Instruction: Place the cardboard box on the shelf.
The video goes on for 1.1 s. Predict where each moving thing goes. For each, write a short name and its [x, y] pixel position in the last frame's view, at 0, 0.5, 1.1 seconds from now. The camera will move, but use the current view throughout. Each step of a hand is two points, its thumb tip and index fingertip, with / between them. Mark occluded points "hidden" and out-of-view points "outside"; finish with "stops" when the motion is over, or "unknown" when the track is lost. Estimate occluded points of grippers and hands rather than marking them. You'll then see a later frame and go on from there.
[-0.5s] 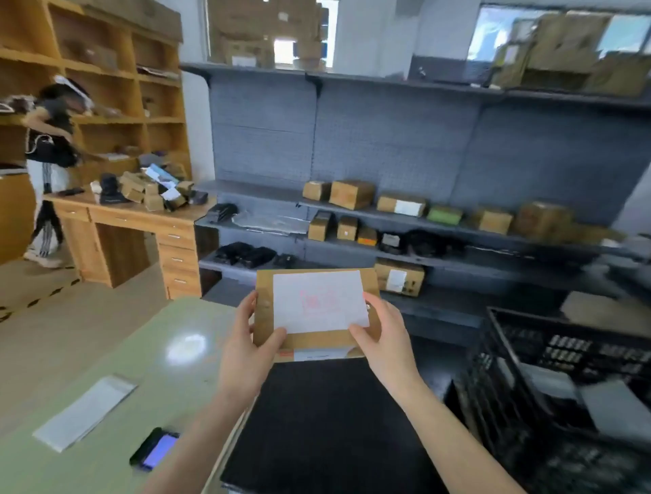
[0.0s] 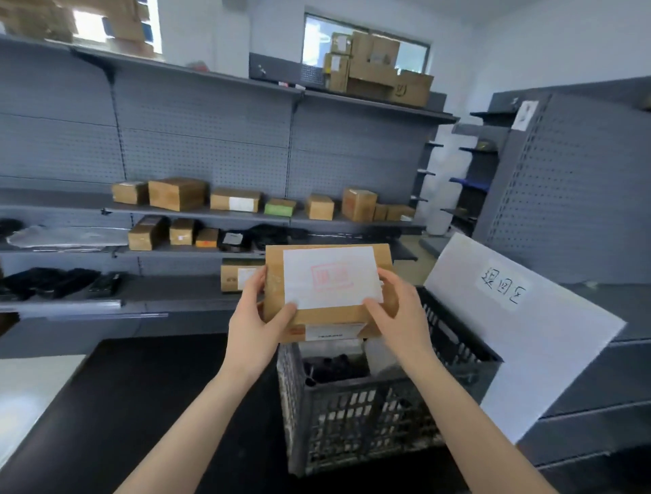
brown cardboard box with red-stamped white label: [330, 291] [353, 289] [332, 314]
left hand: [293, 304]/[269, 265] [326, 285]/[310, 254] [318, 304]/[305, 290]
right hand: [369, 296]/[376, 268] [382, 288]/[386, 270] [357, 306]/[360, 294]

